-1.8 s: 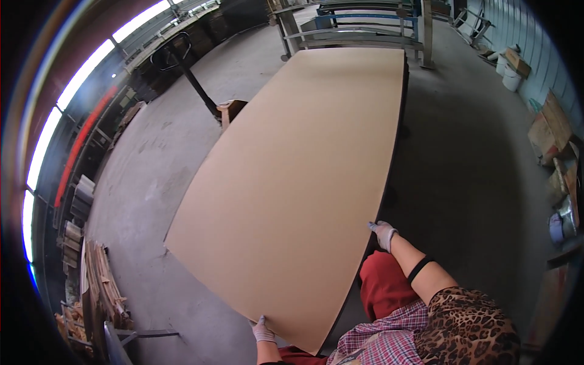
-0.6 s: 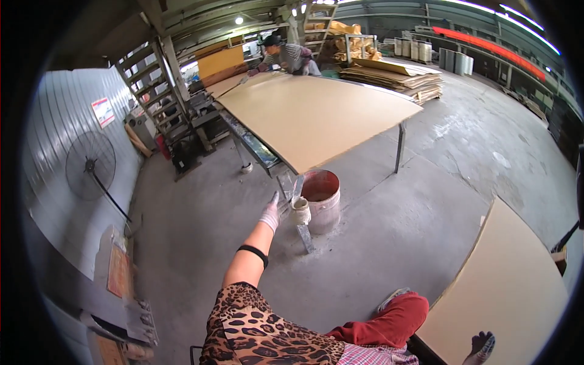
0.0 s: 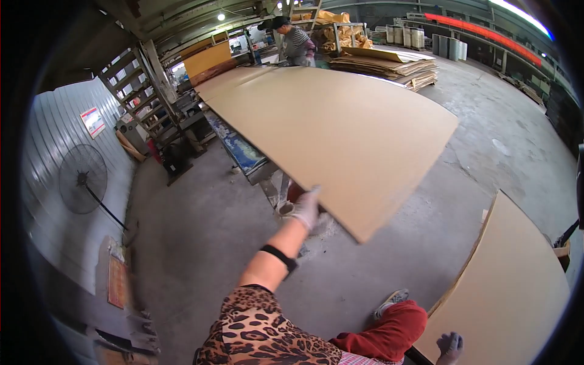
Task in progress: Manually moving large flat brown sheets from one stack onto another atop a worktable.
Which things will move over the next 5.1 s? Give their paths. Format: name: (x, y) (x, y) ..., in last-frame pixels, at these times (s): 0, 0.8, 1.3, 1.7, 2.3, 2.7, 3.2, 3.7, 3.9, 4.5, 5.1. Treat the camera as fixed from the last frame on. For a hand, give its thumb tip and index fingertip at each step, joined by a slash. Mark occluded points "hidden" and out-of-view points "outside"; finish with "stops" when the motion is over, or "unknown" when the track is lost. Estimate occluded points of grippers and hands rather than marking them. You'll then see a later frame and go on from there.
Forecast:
large brown sheet: (328, 123) (548, 287) hidden (518, 345) (521, 342) (522, 324) (504, 297) stops
large brown sheet: hidden (284, 98) (284, 98) (284, 98) (284, 98) (284, 98) (284, 98) (284, 98) (304, 114) (386, 157) (552, 267)
left hand: (321, 184)/(326, 183) (265, 165)/(277, 169) (417, 328)/(422, 317) (410, 270)/(406, 261) (429, 298)/(430, 285) (437, 293)/(436, 274) (305, 244)/(306, 245) (252, 187)/(262, 193) (259, 171)/(272, 174) (419, 262)/(422, 258) (312, 159)/(330, 163)

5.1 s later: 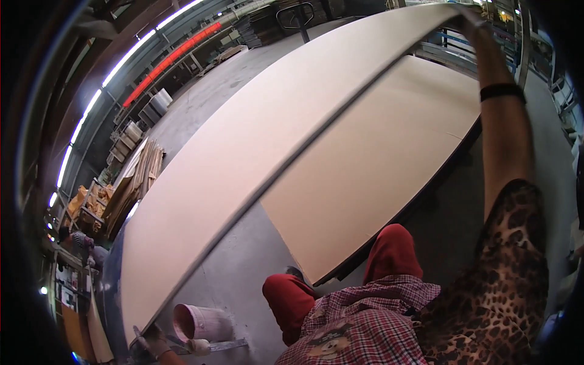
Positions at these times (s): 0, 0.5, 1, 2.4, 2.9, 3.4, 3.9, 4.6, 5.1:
large brown sheet: (255, 146) (352, 148) (361, 153) (271, 196) (271, 196) (271, 196) (271, 196) hidden hidden
large brown sheet: (97, 328) (97, 328) (97, 328) (97, 328) (126, 308) (144, 277) (288, 154) (368, 147) (374, 144)
left hand: (137, 320)/(142, 311) (295, 265)/(296, 255) (244, 263)/(234, 264) (209, 349)/(215, 344) (159, 348)/(165, 342) (185, 297)/(190, 290) (196, 288)/(203, 284) (259, 264)/(257, 264) (289, 265)/(279, 259)
right hand: (453, 1)/(443, 4) (408, 171)/(404, 173) (413, 195)/(413, 192) (413, 191)/(411, 192) (308, 239)/(308, 239) (252, 232)/(249, 229) (470, 35)/(466, 37) (414, 176)/(416, 179) (409, 190)/(415, 193)

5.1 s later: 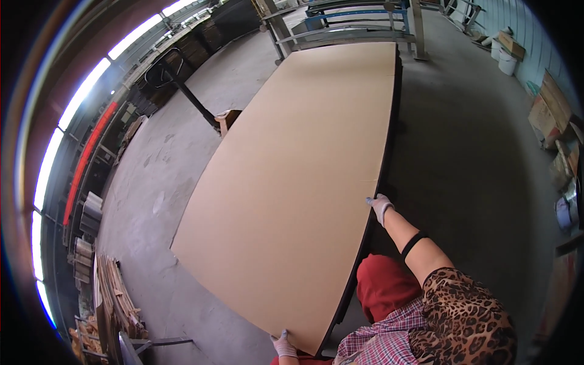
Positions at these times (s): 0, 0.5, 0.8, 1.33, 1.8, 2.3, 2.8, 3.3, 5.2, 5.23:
large brown sheet: (301, 169) (255, 221) (261, 224) stops
large brown sheet: hidden hidden hidden hidden hidden hidden outside (161, 318) (267, 206) (269, 205)
left hand: (283, 331)/(271, 329) (282, 335)/(273, 332) outside outside outside outside outside unknown
right hand: (363, 199)/(371, 197) (362, 216)/(364, 219) (361, 245)/(358, 243) (342, 281)/(343, 273) (324, 292)/(324, 286) outside (163, 289)/(161, 287) outside (378, 161)/(376, 164) (379, 161)/(378, 162)

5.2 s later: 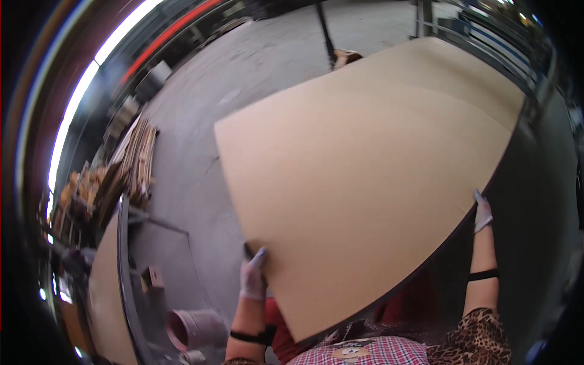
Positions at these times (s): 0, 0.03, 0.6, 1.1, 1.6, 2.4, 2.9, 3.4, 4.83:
large brown sheet: (374, 164) (373, 164) (380, 150) (381, 152) (361, 175) (402, 154) (415, 175) (475, 104) (456, 124)
large brown sheet: (108, 292) (108, 292) (108, 292) (108, 292) (108, 292) (108, 292) (213, 182) (289, 199) (203, 250)
left hand: (268, 252)/(266, 241) (275, 249)/(273, 239) (323, 217)/(311, 211) (335, 215)/(329, 209) (289, 260)/(281, 256) (258, 360)/(255, 355) (208, 268)/(215, 256) (365, 247)/(376, 236) (199, 314)/(209, 305)
right hand: (474, 191)/(469, 191) (473, 191)/(470, 191) (455, 192)/(457, 195) (460, 191)/(463, 192) (424, 241)/(424, 243) (417, 236)/(421, 237) (414, 234)/(416, 237) (410, 238)/(413, 236) (379, 192)/(376, 177)

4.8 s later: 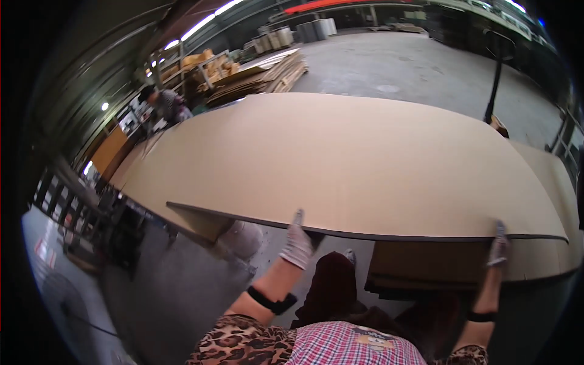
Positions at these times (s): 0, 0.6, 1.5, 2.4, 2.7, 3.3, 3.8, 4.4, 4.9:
large brown sheet: (360, 164) (468, 202) (478, 212) (532, 216) (532, 216) hidden hidden hidden hidden
large brown sheet: (151, 178) (151, 178) (151, 178) (359, 145) (460, 163) (497, 204) (503, 205) (483, 199) (454, 201)
large brown sheet: hidden (161, 155) (161, 155) (161, 155) (161, 155) (161, 155) (161, 155) (161, 155) (226, 188)
left hand: (301, 209)/(313, 209) (354, 262)/(356, 259) (378, 288)/(382, 298) (232, 207)/(246, 198) (233, 210)/(245, 205) (338, 233)/(327, 221) (373, 228)/(368, 218) (376, 239)/(367, 232) (194, 252)/(202, 239)
right hand: (475, 223)/(479, 212) (526, 237)/(522, 237) (510, 280)/(511, 282) (478, 178)/(473, 172) unknown

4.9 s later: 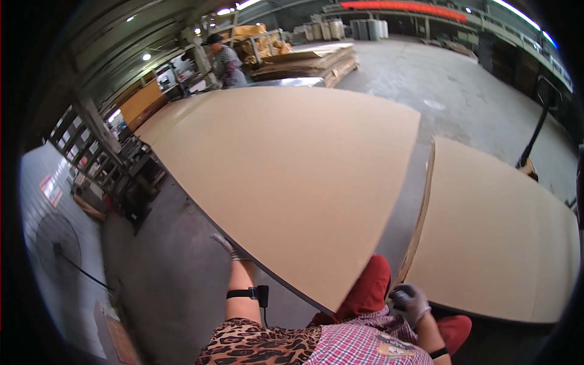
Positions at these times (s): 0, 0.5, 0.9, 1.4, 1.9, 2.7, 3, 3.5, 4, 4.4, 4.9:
large brown sheet: (283, 164) (367, 159) (524, 215) (521, 257) (517, 258) (514, 254) (504, 251) (504, 251) (504, 251) (504, 251) hidden
large brown sheet: hidden hidden (467, 132) (467, 132) (467, 132) (467, 132) (467, 132) (223, 142) (337, 135) (515, 204) (539, 268)
left hand: (229, 223)/(241, 211) (291, 217)/(300, 214) (263, 187)/(276, 192) (401, 268)/(401, 257) (357, 226)/(351, 226) (412, 242)/(410, 235) (368, 234)/(366, 227) (255, 192)/(264, 189) (286, 188)/(295, 185) (247, 190)/(262, 189) (400, 262)/(401, 253)
right hand: (400, 297)/(401, 290) (498, 239)/(495, 232) unknown

